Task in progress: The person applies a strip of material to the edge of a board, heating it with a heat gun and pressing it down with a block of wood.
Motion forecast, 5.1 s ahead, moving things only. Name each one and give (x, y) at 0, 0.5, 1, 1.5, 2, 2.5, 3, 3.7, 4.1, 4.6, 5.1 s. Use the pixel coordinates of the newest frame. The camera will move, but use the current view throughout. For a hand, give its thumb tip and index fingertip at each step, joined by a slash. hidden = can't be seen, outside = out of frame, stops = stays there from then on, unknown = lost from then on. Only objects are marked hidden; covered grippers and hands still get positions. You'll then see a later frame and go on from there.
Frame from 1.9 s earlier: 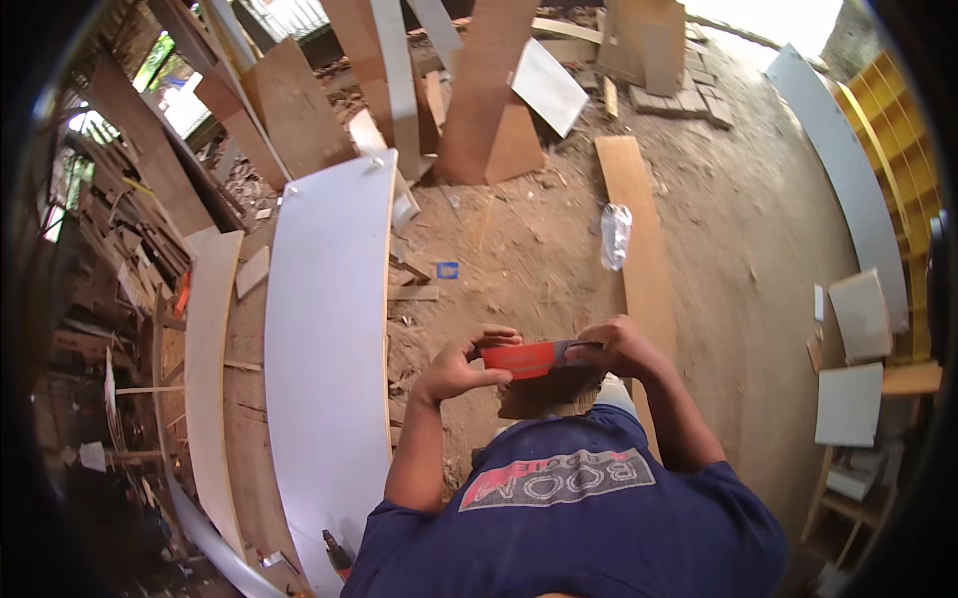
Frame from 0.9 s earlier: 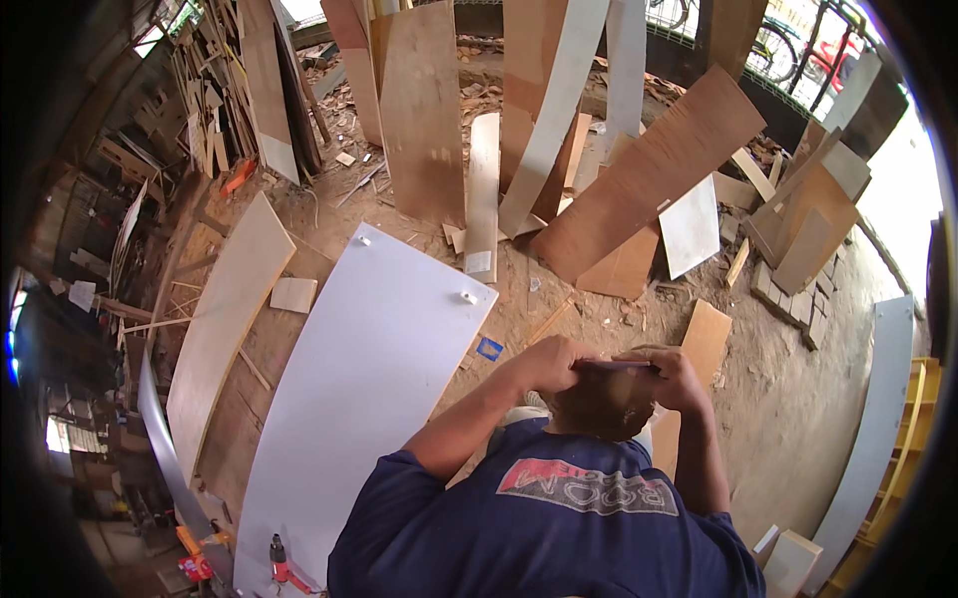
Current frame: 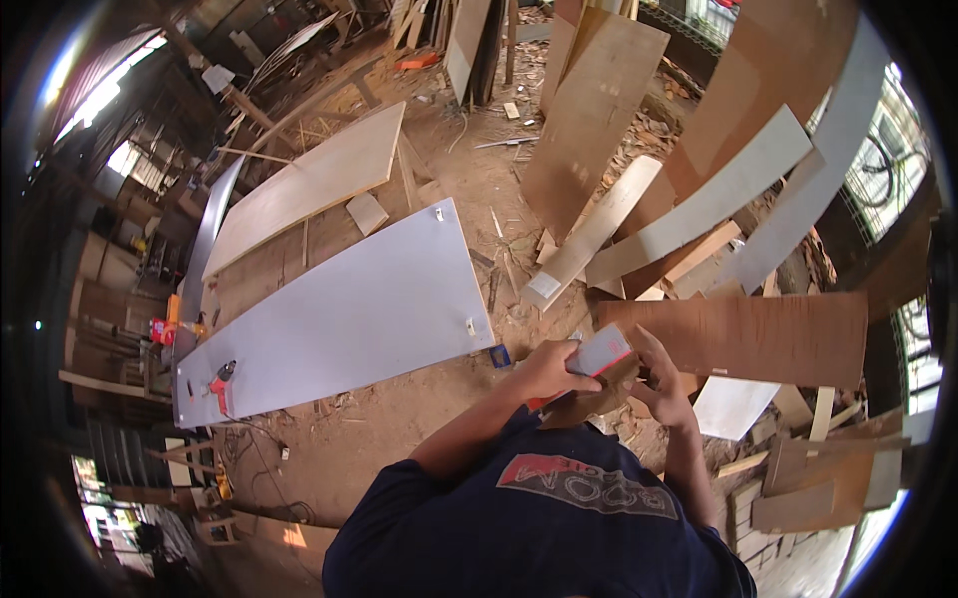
orange and gray folded cardboard: (596, 366) (562, 266) (429, 253) (425, 302) (475, 324) (443, 363) (386, 405) (308, 465) (283, 486) (238, 454) (226, 456)
plywood pressing block: (367, 214) (367, 214) (367, 214) (367, 214) (361, 216) (351, 236) (352, 370) (298, 464) (270, 469) (228, 443) (214, 444)
left hand: (597, 393)/(579, 366) (565, 292)/(559, 281) (441, 254)/(429, 255) (428, 309)/(420, 312) (483, 331)/(470, 350) (453, 364)/(438, 379) (381, 401)/(377, 398) (322, 477)/(327, 470) (289, 482)/(292, 473) (249, 453)/(246, 447) (223, 465)/(224, 459)
right hand: (625, 384)/(636, 332) (581, 245)/(576, 247) (452, 240)/(449, 229) (426, 240)/(434, 242) (367, 244)/(375, 215) (375, 226)/(365, 244) (401, 383)/(363, 339) (337, 464)/(325, 451) (292, 467)/(279, 459) (237, 453)/(227, 428) (239, 464)/(231, 453)

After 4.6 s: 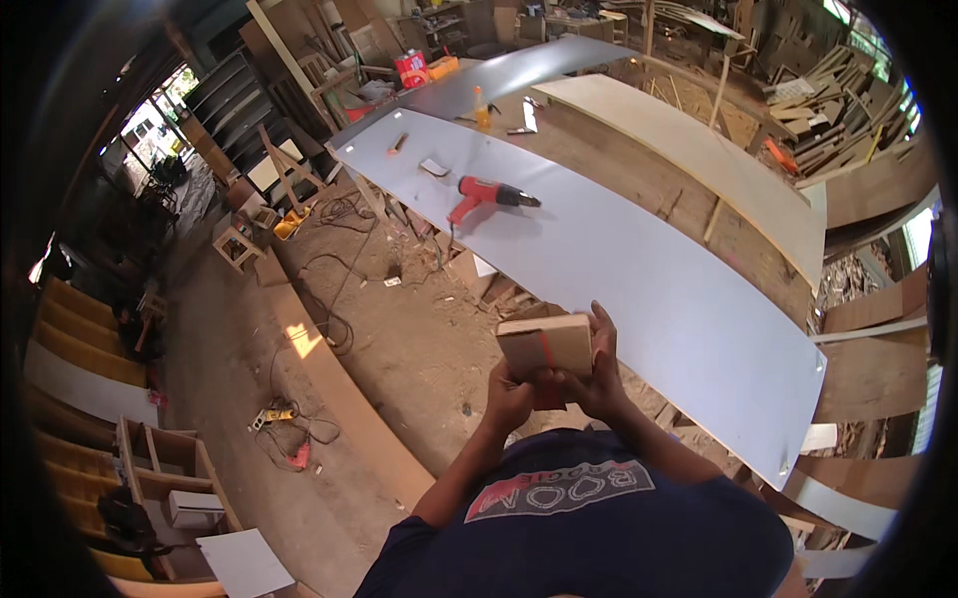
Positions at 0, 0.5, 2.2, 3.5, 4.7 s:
red and black heat gun: (485, 193) (485, 193) (489, 207) (524, 194) (504, 235)
orange and gray folded cardboard: (536, 359) (474, 316) (608, 302) (599, 261) (585, 256)
plywood pressing block: (557, 341) (488, 292) (627, 303) (619, 268) (602, 262)
small white-faced block: (434, 166) (434, 166) (434, 166) (434, 166) (422, 150)
brown sandpaper scrap: hidden hidden (418, 165) hidden (416, 136)
left hand: (548, 370)/(549, 357) (466, 327)/(469, 316) (478, 235)/(474, 234) (504, 225)/(507, 214) (414, 170)/(419, 165)
right hand: (560, 370)/(580, 324) (487, 349)/(482, 318) (616, 297)/(636, 303) (576, 257)/(623, 257) (484, 254)/(489, 258)

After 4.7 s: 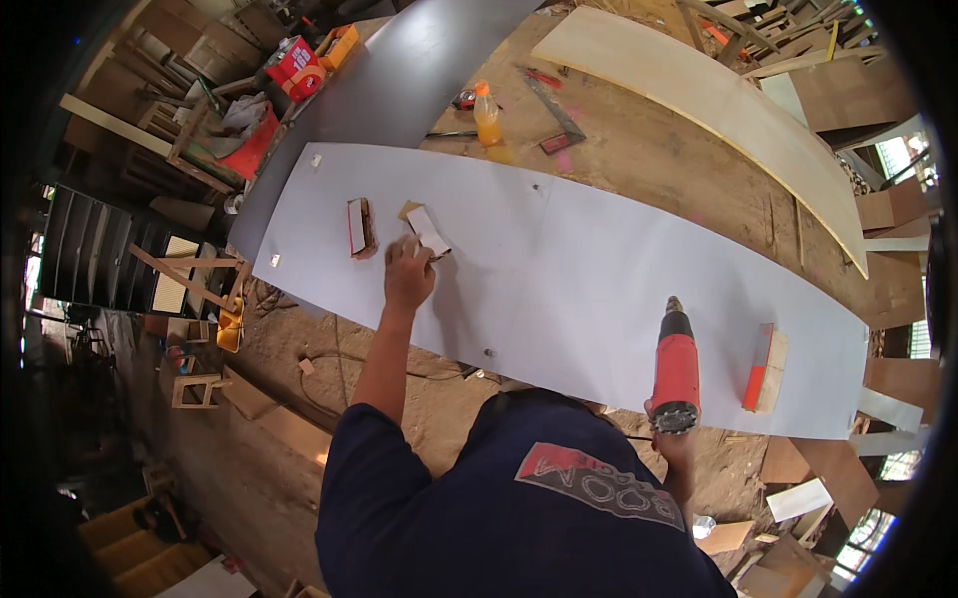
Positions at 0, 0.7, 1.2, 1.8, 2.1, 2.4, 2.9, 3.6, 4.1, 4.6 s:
red and black heat gun: (675, 374) (669, 358) (664, 343) (718, 391) (717, 411) (724, 434) (705, 466) (701, 463) (742, 446) (705, 422)
small white-faced block: (428, 232) (375, 232) (333, 287) (609, 367) (515, 202) (625, 460) (558, 160) stops
small red-edged block: (359, 227) (340, 265) hidden hidden hidden hidden hidden hidden hidden hidden
brown sandpaper scrap: (409, 212) (369, 204) stops
left hand: (427, 266)/(430, 255) (381, 259)/(348, 246) (329, 307)/(323, 292) (582, 362)/(581, 360) (516, 222)/(528, 207) (626, 442)/(632, 447) (602, 245)/(597, 203) (642, 272)/(641, 231) (633, 445)/(662, 430) (613, 265)/(617, 236)
right hand: (652, 402)/(661, 406) (647, 395)/(654, 401) (636, 377)/(644, 384) (678, 413)/(684, 421) (684, 432)/(689, 435) (686, 452)/(691, 455) (668, 479)/(678, 479) (665, 481)/(675, 477) (710, 457)/(706, 460) (678, 446)/(682, 442)

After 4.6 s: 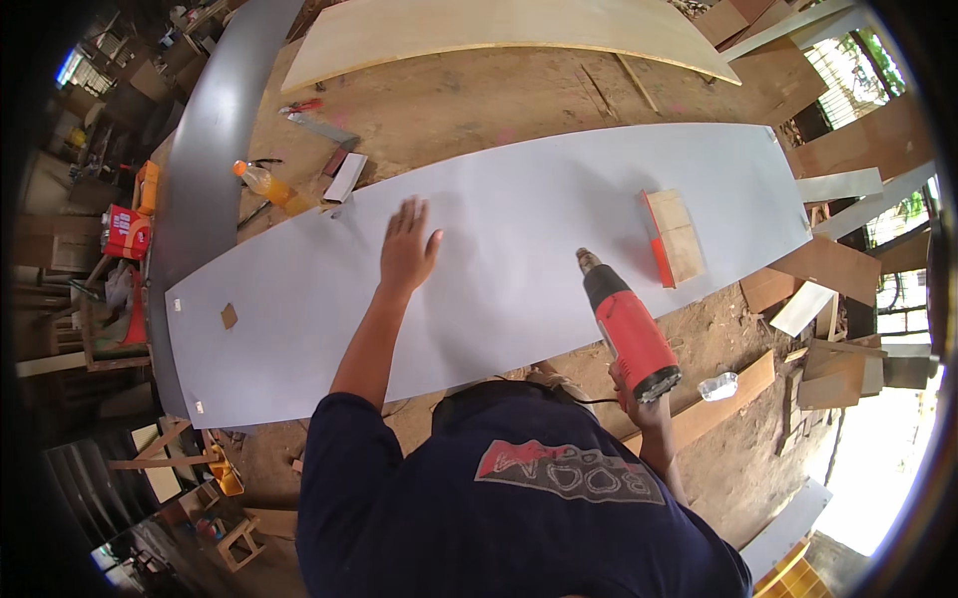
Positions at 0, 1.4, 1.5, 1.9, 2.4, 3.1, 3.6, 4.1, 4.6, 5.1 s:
red and black heat gun: (629, 332) (538, 278) (537, 278) (545, 291) (611, 320) (650, 313) (665, 308) (679, 321) (593, 339) (509, 355)
left hand: (445, 239)/(433, 209) (465, 377)/(458, 347) (458, 375)/(456, 353) (438, 359)/(437, 349) (475, 350)/(454, 308) (495, 327)/(473, 286) (560, 335)/(526, 292) (579, 320)/(552, 280) (546, 398)/(529, 376) (532, 379)/(522, 361)
right hand: (612, 371)/(617, 364) (530, 312)/(534, 300) (529, 314)/(534, 302) (543, 328)/(547, 317) (600, 352)/(606, 342) (646, 345)/(647, 337) (662, 338)/(662, 327) (674, 351)/(676, 336) (598, 386)/(600, 356) (588, 404)/(582, 369)

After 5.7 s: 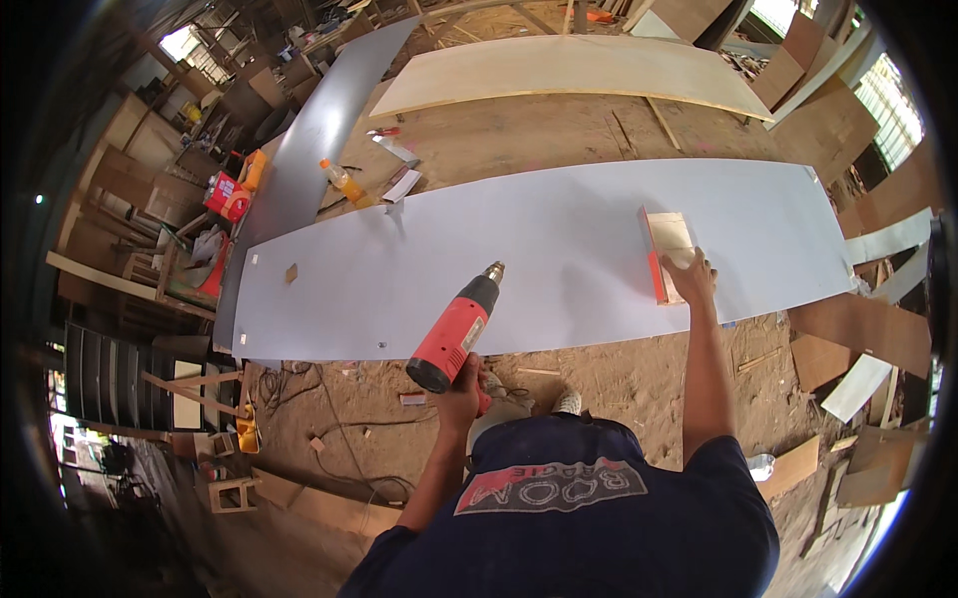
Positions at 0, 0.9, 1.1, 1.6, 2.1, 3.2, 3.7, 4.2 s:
red and black heat gun: (457, 332) (422, 305) (421, 286) (407, 271) (410, 267) (394, 298) stops
orange and gray folded cardboard: (653, 259) (622, 286) (634, 284) (595, 287) (591, 276) (594, 280) (557, 285) (562, 301)
plywood pressing block: (674, 248) (629, 257) (633, 252) (607, 257) (603, 263) (603, 254) (585, 261) (552, 282)
left hand: (470, 356)/(474, 360) (433, 329)/(434, 329) (429, 312)/(429, 310) (410, 290)/(417, 290) (406, 286)/(417, 292) (397, 312)/(409, 317) (507, 314)/(494, 298) (540, 291)/(551, 302)
right hand: (660, 260)/(700, 247) (634, 268)/(640, 242) (638, 265)/(646, 239) (615, 270)/(618, 248) (581, 288)/(607, 250) (606, 263)/(611, 241) (586, 255)/(602, 236) (545, 296)/(555, 273)

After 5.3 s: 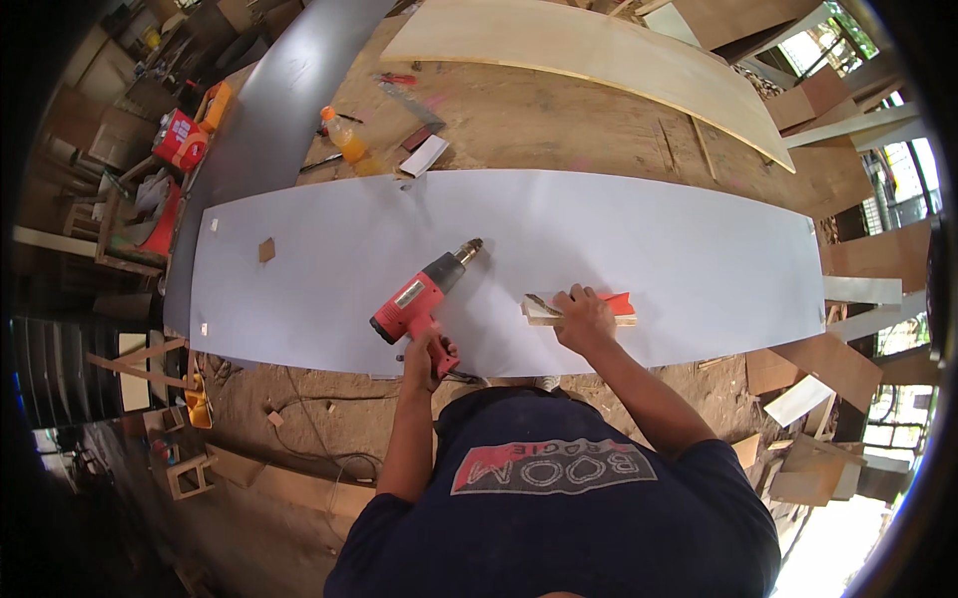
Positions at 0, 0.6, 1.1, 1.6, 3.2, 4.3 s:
red and black heat gun: (419, 300) (451, 276) (472, 256) (470, 236) (413, 289) (493, 241)
orange and gray folded cardboard: (587, 305) (584, 288) (579, 251) (570, 222) (600, 265) (597, 264)
plywood pressing block: (578, 317) (569, 302) (567, 265) (564, 233) (590, 287) (587, 287)
left hand: (434, 321)/(441, 323) (470, 303)/(469, 310) (486, 285)/(478, 277) (492, 257)/(479, 247) (447, 341)/(437, 317) (505, 267)/(496, 265)
right hand: (565, 324)/(561, 304) (556, 301)/(552, 290) (554, 261)/(548, 250) (548, 229)/(545, 221) (578, 285)/(573, 274) (574, 283)/(572, 273)

